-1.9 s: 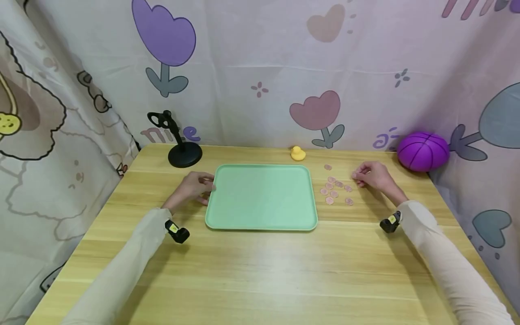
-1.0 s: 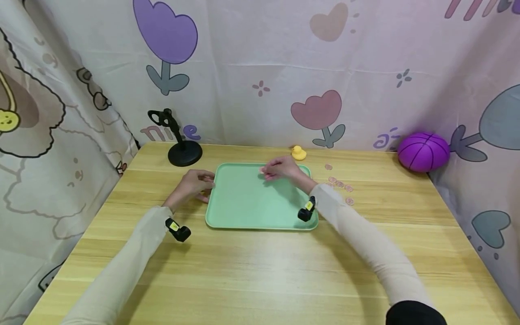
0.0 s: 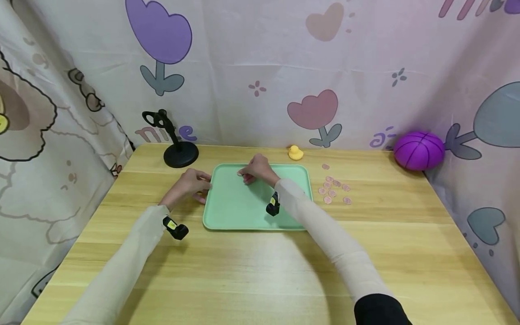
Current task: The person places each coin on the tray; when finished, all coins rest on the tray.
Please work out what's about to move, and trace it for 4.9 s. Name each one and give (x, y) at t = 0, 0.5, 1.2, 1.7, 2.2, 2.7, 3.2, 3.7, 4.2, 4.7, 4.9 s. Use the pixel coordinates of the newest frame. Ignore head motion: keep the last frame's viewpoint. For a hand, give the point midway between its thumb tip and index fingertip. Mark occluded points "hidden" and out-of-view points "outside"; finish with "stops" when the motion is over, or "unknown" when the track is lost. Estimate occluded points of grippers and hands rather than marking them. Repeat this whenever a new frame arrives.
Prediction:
pink coin: (346, 188) (346, 188) (346, 188) (346, 188) (325, 171) (269, 174) (243, 181) stops
right hand: (235, 176) (265, 164) (343, 174) (342, 188) (322, 171) (265, 175) (239, 181) (239, 183) (269, 167) (328, 171) (338, 177)

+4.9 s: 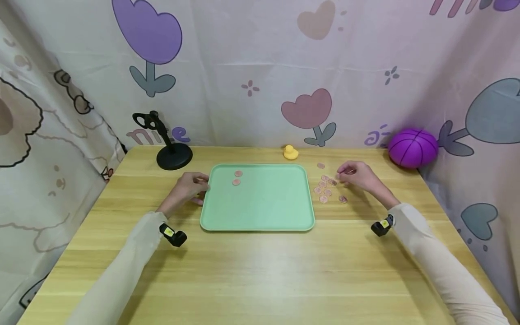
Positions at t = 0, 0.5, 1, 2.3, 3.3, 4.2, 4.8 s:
pink coin: (332, 182) (331, 182) (324, 179) (285, 169) (235, 190) stops
right hand: (334, 176) (330, 183) (322, 178) (281, 170) (231, 192) (261, 174) (316, 159)

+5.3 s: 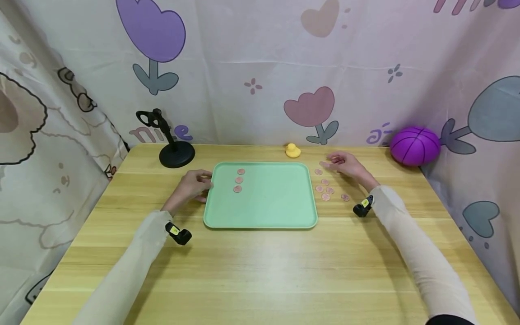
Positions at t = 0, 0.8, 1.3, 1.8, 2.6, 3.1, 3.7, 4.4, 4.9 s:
pink coin: (323, 163) (323, 166) (322, 163) (292, 170) (243, 194) (237, 198) stops
right hand: (323, 161) (322, 165) (320, 163) (289, 170) (239, 194) (233, 198) (268, 177) (317, 164) (314, 169)

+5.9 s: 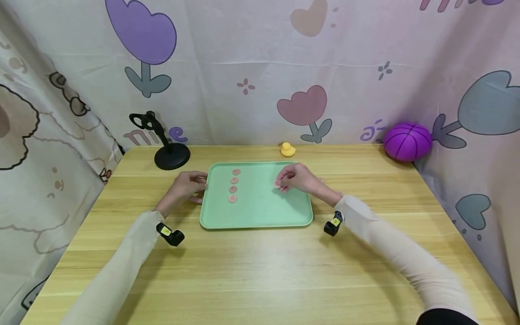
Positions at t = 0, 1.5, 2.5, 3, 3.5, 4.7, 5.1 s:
pink coin: (277, 184) (233, 210) stops
pink coin: (320, 180) (320, 180) (320, 180) (320, 180) (322, 178) (264, 167) (250, 170)
right hand: (272, 183) (230, 210) (289, 170) (315, 174) (317, 177) (259, 168) (246, 171)

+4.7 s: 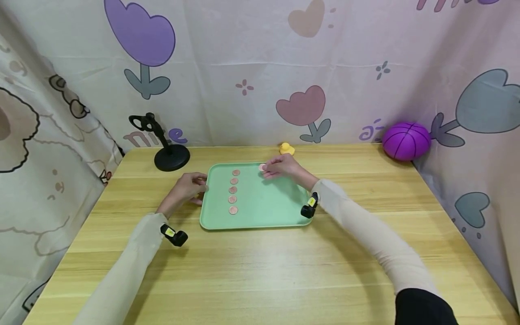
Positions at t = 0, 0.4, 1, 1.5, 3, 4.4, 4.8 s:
pink coin: (263, 167) (249, 171) stops
right hand: (259, 168) (245, 171) (242, 173) (280, 161) (322, 187) (302, 185) (306, 180)

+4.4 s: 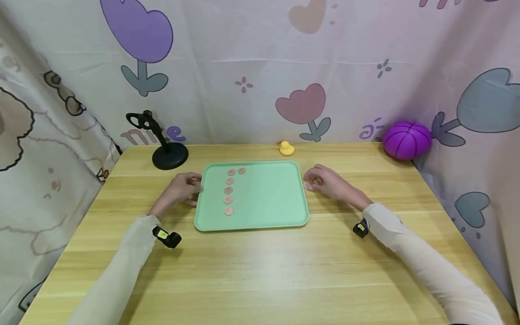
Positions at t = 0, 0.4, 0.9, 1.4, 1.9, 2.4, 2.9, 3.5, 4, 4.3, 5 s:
pink coin: (308, 185) (310, 181) (267, 175) (248, 180) stops
pink coin: hidden hidden hidden (321, 181) (321, 181) (321, 181) (321, 181) (321, 180) (307, 173) (284, 177) (249, 190)
right hand: (302, 185) (306, 180) (261, 177) (244, 182) (253, 173) (313, 167) (319, 180) (317, 180) (305, 173) (282, 179) (245, 189)

